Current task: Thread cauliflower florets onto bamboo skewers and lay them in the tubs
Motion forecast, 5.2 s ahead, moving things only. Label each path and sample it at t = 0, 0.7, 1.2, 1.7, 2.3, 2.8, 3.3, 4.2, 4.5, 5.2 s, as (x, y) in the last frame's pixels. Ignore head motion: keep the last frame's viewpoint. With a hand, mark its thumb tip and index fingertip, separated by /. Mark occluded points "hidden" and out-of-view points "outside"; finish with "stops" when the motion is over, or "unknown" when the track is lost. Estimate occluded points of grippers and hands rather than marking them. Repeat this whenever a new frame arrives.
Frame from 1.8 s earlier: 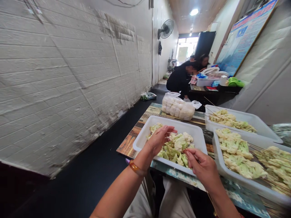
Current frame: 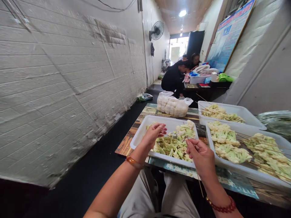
bamboo skewer loaded with cauliflower: (186, 133) (202, 130) (200, 129) (200, 130) (180, 134) (175, 138) stops
left hand: (165, 124)/(166, 126) (177, 134)/(180, 134) unknown
right hand: (187, 141)/(187, 142) (200, 139)/(200, 140) (200, 139)/(199, 140) (199, 139)/(198, 140) (184, 145)/(182, 144) (180, 147)/(178, 147) (179, 147)/(177, 147) (180, 148)/(177, 148) stops

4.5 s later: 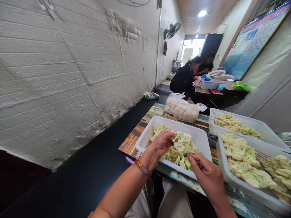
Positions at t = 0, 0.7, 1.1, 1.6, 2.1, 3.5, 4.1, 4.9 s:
bamboo skewer loaded with cauliflower: (184, 144) (184, 145) (184, 145) (186, 144) (186, 144) (187, 143) (181, 140) (197, 134)
white cauliflower floret with green stem: (174, 134) (174, 134) (174, 135) (176, 135) (177, 135) (179, 133) (174, 127) hidden
left hand: (178, 136)/(175, 136) (180, 137)/(177, 138) (181, 138)/(177, 139) (179, 133)/(181, 135) (186, 137)/(186, 135) (188, 135)/(185, 135) (181, 126)/(178, 129) (188, 134)/(181, 129)
right hand: (192, 158)/(188, 158) (191, 159)/(187, 159) (191, 158)/(188, 160) (189, 156)/(187, 158) (189, 156)/(186, 156) (190, 156)/(188, 162) (187, 153)/(182, 151) (215, 155)/(207, 155)

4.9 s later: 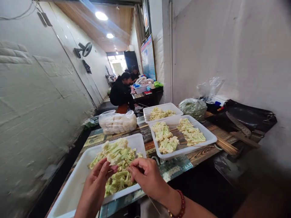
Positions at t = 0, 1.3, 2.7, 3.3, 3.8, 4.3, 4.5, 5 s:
bamboo skewer loaded with cauliflower: (120, 154) (165, 130) stops
left hand: (110, 162)/(110, 158) (168, 120)/(169, 124) (169, 129)/(169, 122) (157, 128)/(160, 123) (154, 130)/(158, 125) unknown
right hand: (130, 168)/(127, 172) (182, 131)/(180, 123) (182, 123)/(181, 117) (180, 124)/(179, 118) (185, 116)/(182, 114) (183, 120)/(181, 118) (187, 115)/(183, 114) (190, 112)/(185, 112)

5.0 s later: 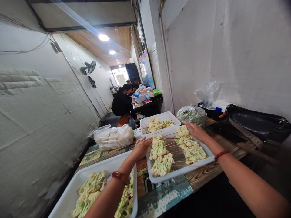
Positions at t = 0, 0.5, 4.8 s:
left hand: (147, 145)/(153, 141) (145, 146)/(152, 138) (76, 212)/(86, 199)
right hand: (185, 124)/(182, 123) (181, 133)/(178, 130) unknown

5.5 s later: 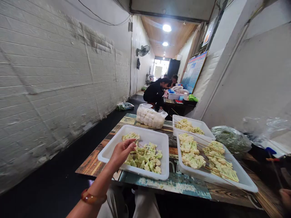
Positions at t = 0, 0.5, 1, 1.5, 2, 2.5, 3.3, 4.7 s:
bamboo skewer: hidden (212, 146) (169, 136) (162, 135) (169, 173) (169, 174) (170, 175) (158, 176)
left hand: (136, 143)/(137, 140) (137, 143)/(137, 140) (139, 149)/(142, 147) (142, 157)/(140, 164) (138, 143)/(139, 143) (148, 142)/(149, 141) (154, 144)/(154, 143) (144, 146)/(147, 144)

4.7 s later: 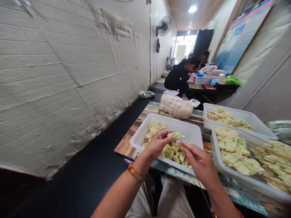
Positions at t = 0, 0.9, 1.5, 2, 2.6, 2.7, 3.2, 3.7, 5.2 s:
left hand: (176, 137)/(177, 135) (178, 137)/(179, 137) (178, 138)/(178, 136) (179, 141)/(179, 136) (180, 143)/(180, 138) (180, 143)/(181, 138) (178, 140)/(180, 136) (176, 138)/(180, 140) (175, 137)/(177, 141)

